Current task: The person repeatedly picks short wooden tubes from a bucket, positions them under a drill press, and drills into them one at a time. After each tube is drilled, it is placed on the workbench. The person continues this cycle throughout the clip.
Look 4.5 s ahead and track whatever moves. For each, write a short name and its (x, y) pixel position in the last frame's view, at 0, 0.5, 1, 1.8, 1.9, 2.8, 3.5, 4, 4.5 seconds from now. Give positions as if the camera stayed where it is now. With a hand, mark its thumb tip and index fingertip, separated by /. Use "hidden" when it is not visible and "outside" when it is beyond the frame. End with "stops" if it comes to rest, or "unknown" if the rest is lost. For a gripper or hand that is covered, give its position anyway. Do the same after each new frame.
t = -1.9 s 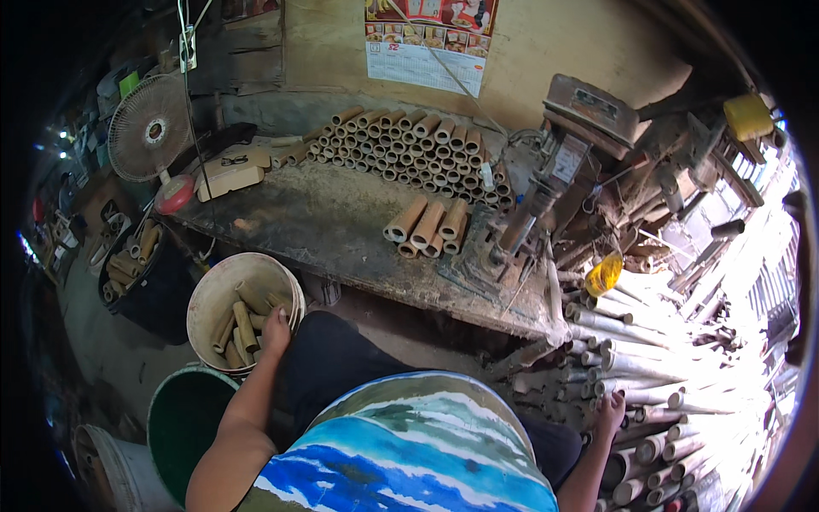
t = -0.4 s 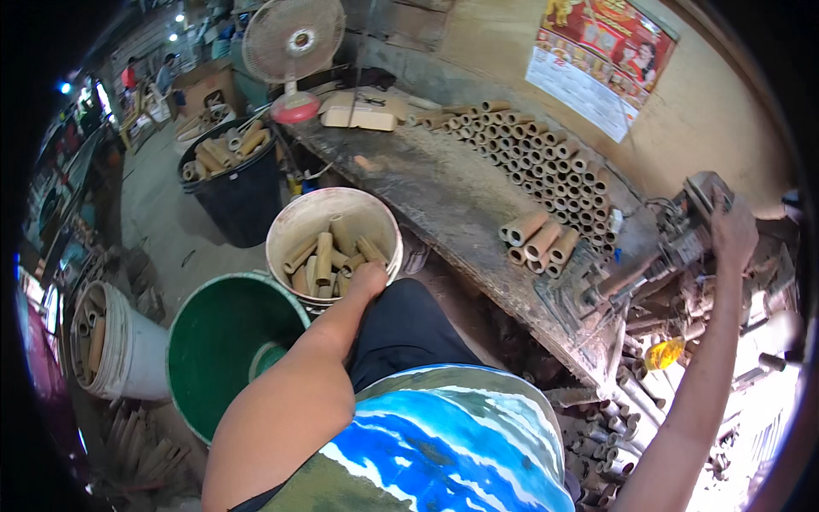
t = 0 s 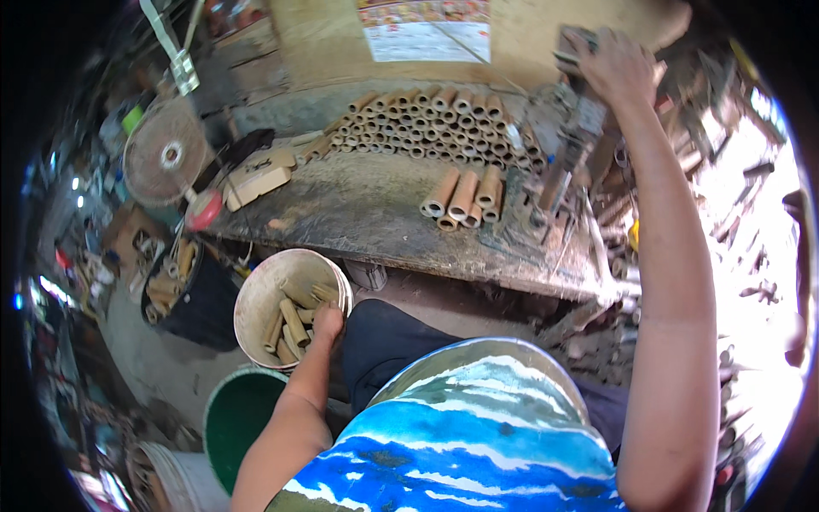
short bamboo tube: (489, 187) (489, 187) (489, 187) (494, 173) (494, 168) (517, 117) (507, 82) (507, 82) hidden
short bamboo tube: (493, 207) (493, 207) (493, 207) hidden hidden hidden (495, 189) (499, 179) (515, 116)
left hand: (333, 301)/(332, 305) (325, 302)/(322, 306) (377, 269)/(359, 249) (501, 210)/(492, 183) (502, 193)/(490, 173) (524, 139)/(508, 137) (505, 224)/(498, 198) (504, 185)/(485, 175) (522, 121)/(510, 120)
right hand: (569, 33)/(600, 34) (570, 33)/(592, 30) (568, 39)/(594, 34) (565, 44)/(602, 32) (569, 47)/(603, 33) (576, 50)/(599, 28) (573, 43)/(598, 25) (570, 48)/(603, 30) (577, 50)/(605, 31)

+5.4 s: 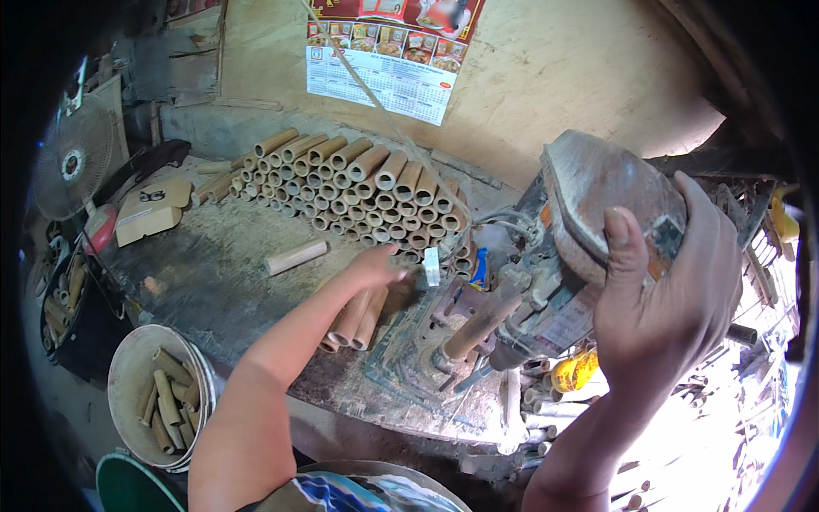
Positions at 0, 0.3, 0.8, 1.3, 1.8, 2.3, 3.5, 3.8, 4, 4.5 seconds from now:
short bamboo tube: (352, 316) (353, 309) (386, 257) (441, 181) (445, 179) (445, 179) hidden hidden hidden hidden
short bamboo tube: (370, 317) (370, 317) (370, 317) (370, 317) (370, 317) (370, 317) (402, 196) (425, 156) (408, 154) (408, 154)
short bamboo tube: (331, 338) (331, 338) (331, 338) (335, 334) (338, 330) (341, 325) (356, 171) (403, 130) (408, 153) (411, 150)
left hand: (402, 277)/(394, 244) (356, 341)/(334, 305) (377, 272)/(374, 262) (443, 185)/(437, 202) (438, 197)/(437, 202) (354, 345)/(338, 310) (389, 217)/(373, 185) (420, 169)/(407, 141) (424, 181)/(408, 163) (415, 178)/(399, 155)
right hand: (614, 202)/(678, 179) (608, 199)/(677, 178) (611, 203)/(676, 180) (612, 211)/(680, 185) (607, 209)/(682, 184) (610, 198)/(677, 176) (619, 208)/(680, 178) (615, 219)/(684, 186) (616, 224)/(692, 190) (621, 225)/(691, 190)

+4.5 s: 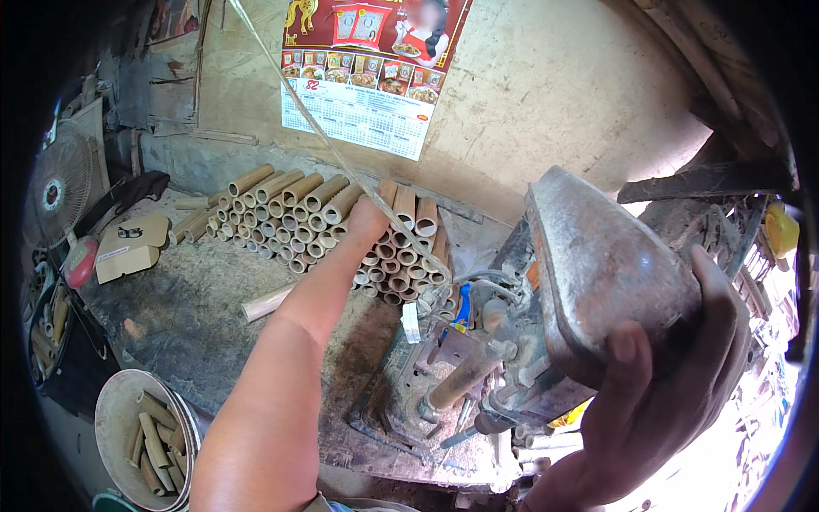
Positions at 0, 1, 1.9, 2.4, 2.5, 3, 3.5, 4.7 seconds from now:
short bamboo tube: (384, 198) (321, 244) hidden hidden hidden hidden hidden hidden
short bamboo tube: hidden (304, 343) (323, 210) (359, 195) (359, 199) (351, 192) stops
pale bamboo tube: (266, 303) (266, 303) (284, 195) (318, 172) (322, 172) (309, 172) (327, 179) (285, 250)
left hand: (393, 217)/(376, 194) (297, 367)/(279, 351) (314, 250)/(291, 228) (365, 190)/(347, 183) (352, 184)/(337, 187) (310, 186)/(307, 175) (328, 191)/(321, 186) (164, 420)/(164, 418)
right hand: (625, 319)/(702, 254) (634, 286)/(689, 240) (620, 296)/(698, 256) (643, 327)/(704, 254) (647, 328)/(708, 256) (641, 334)/(710, 266) (647, 328)/(708, 261) (604, 280)/(676, 242)

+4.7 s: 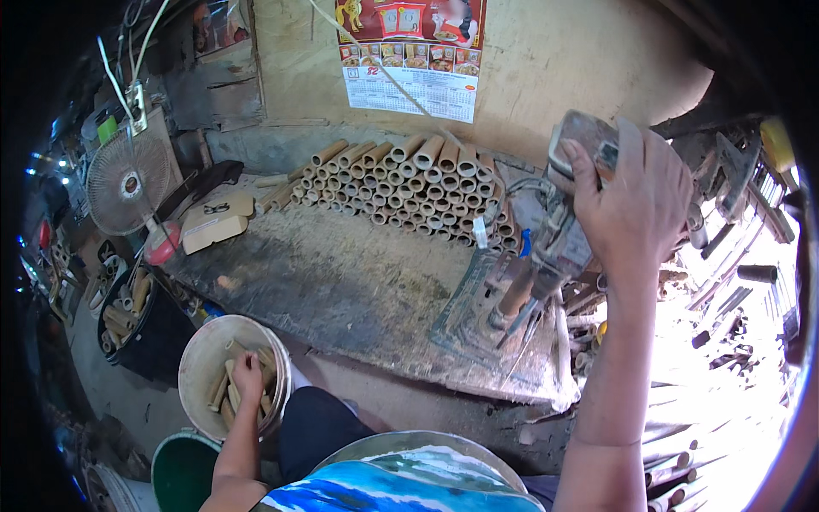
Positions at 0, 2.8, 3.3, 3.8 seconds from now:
short bamboo tube: (238, 355) (243, 378) (241, 378) (241, 368)
left hand: (255, 356)/(254, 356) (260, 394)/(237, 386) (259, 382)/(260, 390) (238, 365)/(251, 366)

